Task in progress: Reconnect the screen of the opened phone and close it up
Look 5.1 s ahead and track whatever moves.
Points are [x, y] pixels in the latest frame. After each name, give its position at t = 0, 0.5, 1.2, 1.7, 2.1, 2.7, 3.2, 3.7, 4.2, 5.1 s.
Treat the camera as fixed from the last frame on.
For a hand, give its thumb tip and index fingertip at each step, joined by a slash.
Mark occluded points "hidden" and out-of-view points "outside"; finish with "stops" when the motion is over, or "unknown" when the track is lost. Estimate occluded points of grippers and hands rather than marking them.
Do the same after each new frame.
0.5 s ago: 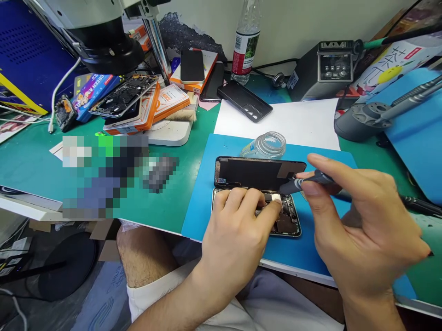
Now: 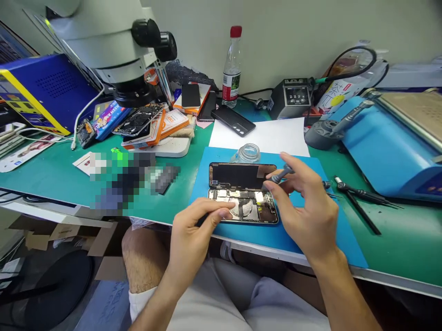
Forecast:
grey precision screwdriver: [278, 177] [272, 180] [266, 184] [263, 185] [277, 182] [254, 176] [245, 178] [238, 179] [233, 179] [234, 179]
left hand: [226, 207]/[235, 208] [234, 200]/[236, 193] [229, 203]/[235, 191] [229, 204]/[236, 194] [224, 200]/[235, 192] [235, 209]/[237, 194] [238, 212]/[236, 195] [235, 211]/[237, 195] [232, 210]/[235, 193] [232, 209]/[236, 193]
right hand: [271, 184]/[292, 151] [269, 185]/[299, 150] [263, 186]/[286, 155] [263, 184]/[281, 155] [280, 181]/[300, 155] [243, 184]/[263, 147] [238, 188]/[251, 152] [233, 190]/[236, 156] [240, 182]/[230, 156] [242, 178]/[229, 157]

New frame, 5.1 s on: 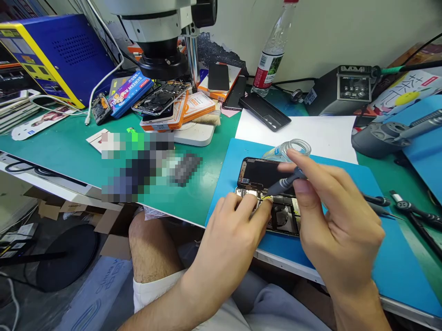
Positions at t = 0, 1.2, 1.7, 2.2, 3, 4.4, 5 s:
grey precision screwdriver: [285, 184] [289, 182] [288, 181] [286, 180] [289, 178] [291, 184] [311, 179]
left hand: [264, 216]/[270, 198] [266, 214]/[268, 200] [268, 215]/[266, 205] [276, 221]/[270, 198] [261, 200]/[263, 208] [270, 213]/[271, 200] [269, 213]/[272, 198]
right hand: [292, 183]/[288, 155] [283, 194]/[303, 150] [279, 194]/[298, 153] [281, 190]/[296, 152] [282, 188]/[298, 147] [292, 194]/[301, 153] [286, 187]/[330, 145]

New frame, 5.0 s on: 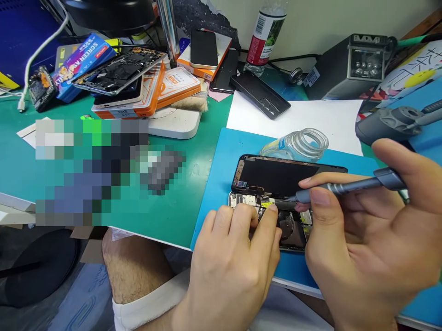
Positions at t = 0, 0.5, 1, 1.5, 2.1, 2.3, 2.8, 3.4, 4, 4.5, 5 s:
grey precision screwdriver: [342, 188] [333, 187] [327, 190] [321, 192] [324, 194] [323, 193] [331, 190] outside [389, 218] [429, 223] [387, 222]
right hand: [297, 194]/[393, 137] [298, 192]/[365, 136] unknown

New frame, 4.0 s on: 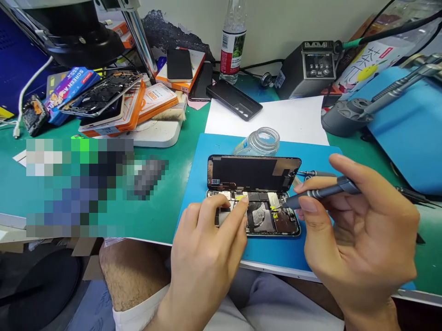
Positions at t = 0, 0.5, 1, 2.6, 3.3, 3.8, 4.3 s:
grey precision screwdriver: [320, 193] [335, 191] [308, 194] [309, 197] [312, 194] [316, 199] [338, 192]
right hand: [295, 197]/[334, 153] [288, 194]/[351, 141] [275, 201]/[323, 151] [312, 196]/[335, 165] [301, 195]/[341, 165] [298, 205]/[336, 164] [307, 190]/[358, 143]

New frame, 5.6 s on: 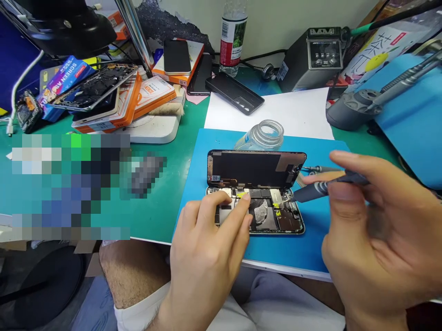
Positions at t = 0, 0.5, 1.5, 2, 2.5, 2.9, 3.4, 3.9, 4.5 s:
grey precision screwdriver: [325, 188] [326, 190] [333, 186] [349, 163] [339, 169] [336, 168] [329, 166] [330, 183] [304, 185]
right hand: [319, 184]/[345, 147] [322, 184]/[356, 154] [301, 190]/[360, 145] [310, 171]/[384, 105] [307, 174]/[365, 117] [308, 174]/[358, 121] [302, 172]/[343, 124] [296, 184]/[333, 137] [276, 194]/[310, 145]

